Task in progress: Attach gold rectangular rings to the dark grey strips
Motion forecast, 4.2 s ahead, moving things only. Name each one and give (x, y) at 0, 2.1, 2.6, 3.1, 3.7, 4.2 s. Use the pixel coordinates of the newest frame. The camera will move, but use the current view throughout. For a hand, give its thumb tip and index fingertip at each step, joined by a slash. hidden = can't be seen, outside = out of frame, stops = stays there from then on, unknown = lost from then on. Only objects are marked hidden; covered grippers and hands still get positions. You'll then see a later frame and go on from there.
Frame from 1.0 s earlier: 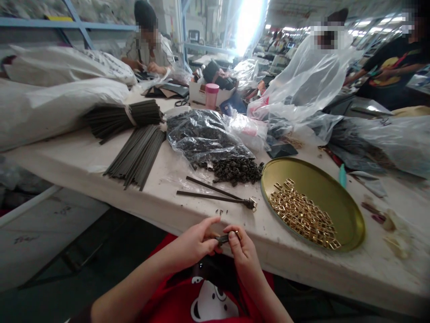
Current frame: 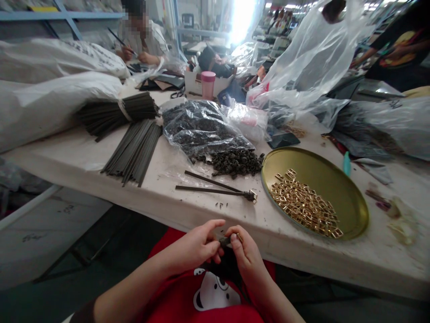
dark grey strip with gold ring: (222, 241) (204, 190) stops
dark grey strip: hidden hidden hidden (160, 173) (226, 200) (237, 194)
left hand: (220, 245)/(225, 224) (141, 151)/(137, 147) (139, 150)/(134, 147) (168, 160)/(166, 164) (220, 209)/(217, 207) (251, 188)/(251, 190)

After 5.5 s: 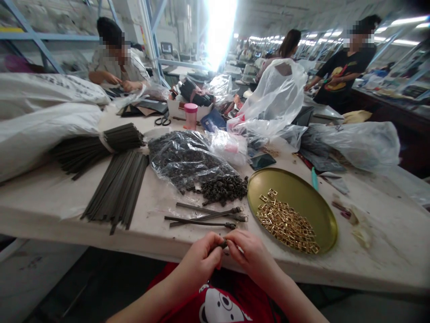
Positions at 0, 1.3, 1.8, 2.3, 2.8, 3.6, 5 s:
dark grey strip: (219, 249) (216, 217) (224, 224) (225, 235) (225, 235) (227, 220) (212, 230)
left hand: (222, 251)/(225, 251) (219, 214)/(217, 219) (228, 225)/(226, 229) (228, 236)/(227, 240) (228, 237)/(230, 237) (229, 219)/(227, 230) (228, 222)/(223, 233)
right hand: (228, 241)/(223, 247) (235, 204)/(238, 206) (244, 212)/(242, 209) (244, 220)/(242, 226) (235, 223)/(236, 232) (264, 195)/(265, 196) (229, 229)/(228, 230)

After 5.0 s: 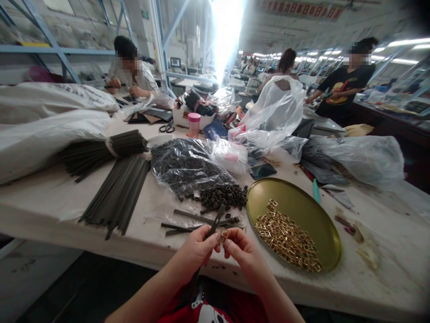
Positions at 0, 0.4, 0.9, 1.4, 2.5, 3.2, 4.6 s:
dark grey strip: (207, 240) (211, 240) (212, 244) (211, 229) (189, 239) (220, 251) (219, 256)
gold rectangular ring: (224, 238) (225, 235) (228, 237) (239, 231) (234, 249) (226, 249) (224, 257)
left hand: (223, 233)/(218, 244) (225, 233)/(222, 244) (227, 243)/(224, 249) (220, 229)/(221, 239) (208, 248)/(212, 253) (226, 251)/(225, 255) (222, 253)/(216, 258)
right hand: (224, 240)/(224, 241) (231, 245)/(223, 238) (226, 237)/(226, 244) (239, 232)/(236, 232) (235, 250)/(226, 237) (227, 247)/(223, 242) (229, 259)/(223, 255)

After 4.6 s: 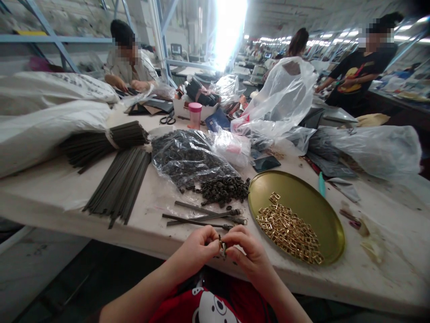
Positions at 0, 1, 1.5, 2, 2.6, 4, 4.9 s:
dark grey strip: (218, 246) (217, 244) (217, 243) (220, 247) (221, 241) (216, 234) (217, 237)
gold rectangular ring: (222, 248) (224, 242) (223, 238) (226, 242) hidden (223, 231) (231, 234)
left hand: (221, 243)/(215, 248) (222, 246)/(222, 249) (221, 250)/(229, 243) (222, 248)/(220, 259) (230, 245)/(235, 248) (221, 237)/(226, 231) (220, 236)/(218, 216)
right hand: (228, 249)/(222, 245) (227, 243)/(230, 237) (230, 253)/(224, 239) (233, 245)/(226, 241) (228, 234)/(228, 231) (225, 232)/(227, 230) (225, 235)/(219, 231)

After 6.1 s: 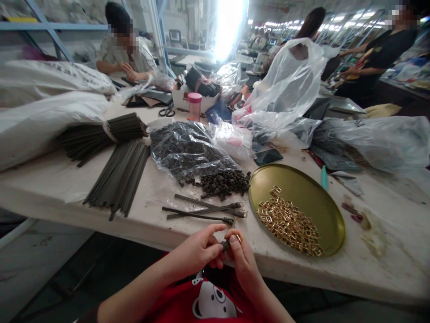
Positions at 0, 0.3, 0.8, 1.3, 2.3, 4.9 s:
dark grey strip: (222, 247) (222, 249) (225, 244) (222, 247) (223, 251) (200, 211)
gold rectangular ring: (237, 238) (236, 241) (236, 239) (230, 246) hidden (236, 207)
left hand: (223, 250)/(227, 229) (222, 254)/(226, 232) (225, 252)/(229, 228) (217, 253)/(224, 230) (218, 255)/(226, 230) (211, 252)/(221, 249)
right hand: (234, 237)/(226, 241) (234, 240)/(225, 244) (231, 240)/(221, 241) (234, 238)/(224, 239) (222, 257)/(222, 248) (232, 220)/(226, 217)

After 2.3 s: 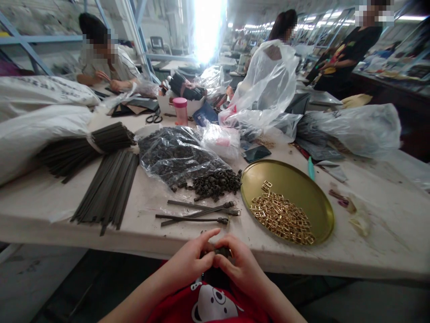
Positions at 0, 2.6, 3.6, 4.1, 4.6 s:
dark grey strip: (218, 252) (193, 215) stops
dark grey strip: hidden (202, 248) (207, 238) (208, 251) (208, 253)
left hand: (213, 257)/(220, 231) (205, 255)/(215, 250) (212, 239)/(211, 239) (212, 253)/(210, 253) (209, 260)/(208, 257)
right hand: (218, 258)/(217, 250) (223, 220)/(219, 218) (218, 231)/(213, 230) (215, 243)/(212, 252) (218, 246)/(216, 255)

